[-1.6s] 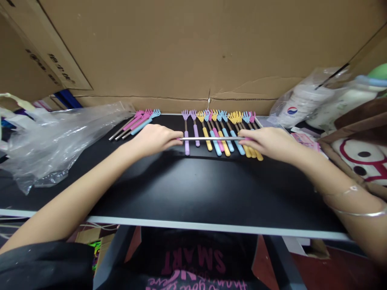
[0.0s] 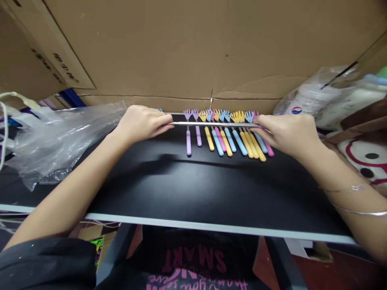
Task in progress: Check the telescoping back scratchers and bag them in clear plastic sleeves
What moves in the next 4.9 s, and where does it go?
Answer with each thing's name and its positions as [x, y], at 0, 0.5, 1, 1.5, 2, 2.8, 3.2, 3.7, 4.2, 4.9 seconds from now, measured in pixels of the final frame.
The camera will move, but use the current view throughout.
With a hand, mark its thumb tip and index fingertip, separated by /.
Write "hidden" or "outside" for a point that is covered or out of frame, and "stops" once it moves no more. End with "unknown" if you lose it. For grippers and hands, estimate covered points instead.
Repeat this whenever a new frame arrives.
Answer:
pink telescoping back scratcher: [213, 124] [213, 152] [214, 125] [215, 127] [211, 146] [213, 135] [210, 148] [214, 128] [211, 151] [209, 148]
left hand: [170, 122]/[161, 126] [199, 151]/[190, 150] [172, 124]/[164, 128] [175, 129]/[162, 133] [193, 146]/[182, 146] [183, 138]/[170, 140] [193, 148]/[181, 148] [173, 128]/[161, 131] [194, 149]/[182, 150] [192, 145]/[189, 141]
right hand: [253, 126]/[260, 128] [226, 151]/[232, 152] [252, 129]/[262, 131] [249, 131]/[262, 136] [230, 147]/[240, 149] [243, 139]/[253, 143] [228, 150]/[235, 152] [253, 135]/[258, 141] [227, 151]/[233, 153] [225, 154]/[228, 151]

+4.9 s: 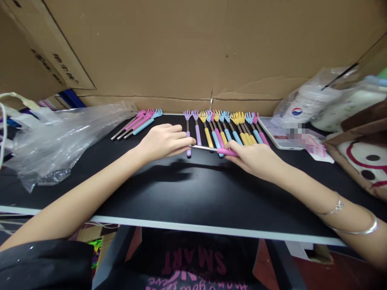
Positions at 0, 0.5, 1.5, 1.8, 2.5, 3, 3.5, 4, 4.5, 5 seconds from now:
pink telescoping back scratcher: [209, 149] [207, 150] [176, 151] [176, 150] [174, 139] [182, 133] [186, 134] [192, 133] stops
purple telescoping back scratcher: [188, 134] [188, 134] [188, 134] [188, 134] [188, 134] [188, 134] [192, 134] [197, 134] stops
left hand: [192, 146]/[189, 142] [190, 140]/[200, 143] [175, 135]/[177, 138] [178, 138]/[180, 135] [179, 136]/[178, 127] [182, 135]/[182, 126] [187, 139]/[188, 128] [190, 137]/[193, 128] [182, 132]/[186, 127] [150, 123]/[145, 119]
right hand: [225, 155]/[228, 152] [220, 162]/[214, 151] [220, 169]/[220, 167] [221, 169]/[221, 167] [221, 168]/[219, 165] stops

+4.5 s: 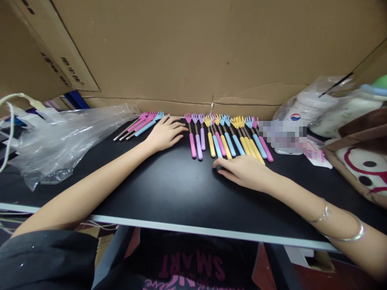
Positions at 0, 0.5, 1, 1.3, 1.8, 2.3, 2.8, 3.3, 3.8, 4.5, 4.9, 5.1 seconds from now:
light blue telescoping back scratcher: [145, 126] [145, 126] [158, 129] [168, 136] [179, 132] [192, 136] [197, 139] [191, 131] [194, 134] [189, 151] [184, 141] [179, 138]
light blue handle grip: [145, 129] [151, 128] [156, 127] [168, 130] [176, 125] [195, 143] [208, 149] [234, 121] [244, 128] [239, 134] [249, 123] [247, 129]
left hand: [183, 135]/[187, 130] [151, 124]/[147, 121] [160, 130]/[153, 128] [172, 132]/[165, 133] [185, 123]/[183, 133] [205, 134]/[197, 136] [216, 149]/[206, 145] [193, 119]/[200, 121] [200, 126]/[208, 125] [206, 156]/[209, 151] [198, 145]/[199, 142] [198, 144]/[195, 141]
right hand: [220, 168]/[218, 167] [220, 169]/[218, 167] [220, 169]/[222, 170] [221, 169]/[222, 170] [221, 165]/[222, 166] [219, 163]/[220, 158] [221, 162]/[219, 156] [237, 136]/[231, 135] [230, 142]/[232, 145] [223, 149]/[228, 151] [245, 131]/[242, 142] [249, 128]/[244, 142]

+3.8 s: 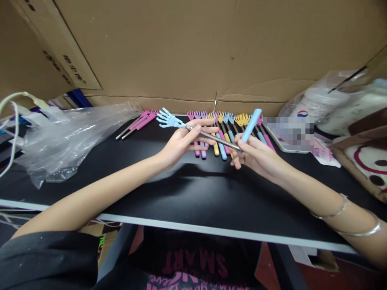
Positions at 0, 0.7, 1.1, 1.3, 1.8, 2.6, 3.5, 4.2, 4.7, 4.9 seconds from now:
light blue telescoping back scratcher: [199, 133] [193, 150] [188, 140] [184, 137] [180, 136] [186, 138] [192, 143] [192, 141] [196, 145] [198, 148]
light blue handle grip: [251, 126] [246, 132] [258, 121] [254, 128] [237, 139] [234, 143] [233, 144] [233, 150] stops
left hand: [204, 124]/[213, 123] [210, 155]/[212, 150] [202, 143]/[203, 141] [202, 143]/[198, 139] [198, 139]/[196, 135] [198, 141]/[197, 138] [201, 145]/[198, 148] [200, 144]/[199, 139] [203, 145]/[199, 148] [204, 148]/[203, 155]
right hand: [235, 141]/[237, 143] [228, 148]/[232, 149] [251, 129]/[247, 141] [255, 126]/[249, 140] [240, 141]/[236, 137] [237, 146]/[233, 142] [238, 145]/[233, 140] [230, 152]/[230, 159] [236, 147]/[234, 144] [236, 149]/[235, 143]

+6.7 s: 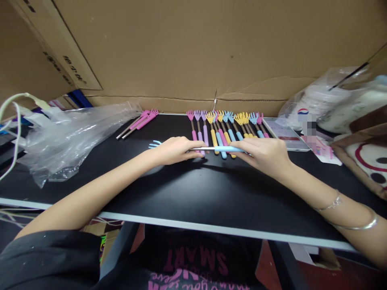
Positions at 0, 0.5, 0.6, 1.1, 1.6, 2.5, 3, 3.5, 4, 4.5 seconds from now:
light blue telescoping back scratcher: [198, 148] [201, 138] [201, 138] [201, 136] [202, 140] [203, 151] [202, 145] [202, 143] [202, 146] [202, 148]
light blue handle grip: [233, 149] [239, 139] [239, 139] [239, 142] [237, 149] [237, 148] [237, 146] [237, 147] [236, 153] [233, 156]
left hand: [203, 154]/[205, 152] [193, 141]/[187, 142] [194, 141]/[187, 140] [192, 135]/[186, 135] [193, 135]/[189, 137] [201, 155]/[194, 163] [198, 149]/[189, 148] [201, 142]/[186, 144] [204, 145]/[187, 148] [203, 149]/[189, 149]
right hand: [231, 150]/[230, 145] [240, 141]/[240, 137] [240, 142]/[239, 137] [237, 143]/[236, 146] [237, 148]/[237, 160] [236, 148]/[239, 143] [238, 147]/[236, 141] [236, 150]/[232, 147] [235, 154]/[236, 164] [233, 156]/[240, 168]

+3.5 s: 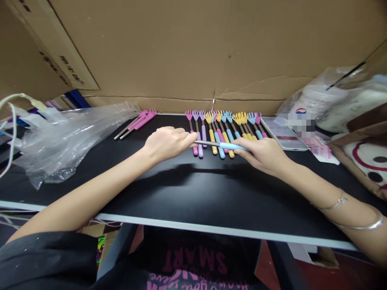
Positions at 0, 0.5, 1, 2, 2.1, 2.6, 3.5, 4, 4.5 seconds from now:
light blue telescoping back scratcher: [200, 143] [200, 146] [200, 149] [203, 151] [203, 151] [202, 151] [204, 144] stops
light blue handle grip: [235, 147] [234, 153] [231, 156] [230, 151] [230, 152] [230, 152] [233, 145] [236, 146] [237, 146]
left hand: [199, 142]/[184, 144] [201, 145]/[185, 148] [201, 149]/[187, 149] [200, 154]/[194, 157] [200, 153]/[193, 157] [198, 153]/[195, 155] [192, 147]/[186, 144] [195, 145]/[185, 144] [194, 145]/[194, 143]
right hand: [234, 150]/[231, 147] [233, 154]/[234, 164] [231, 156]/[238, 168] [228, 154]/[237, 151] [227, 155]/[234, 150] [227, 154]/[232, 149] [231, 149]/[236, 145] [233, 147]/[236, 145] [234, 147]/[235, 145]

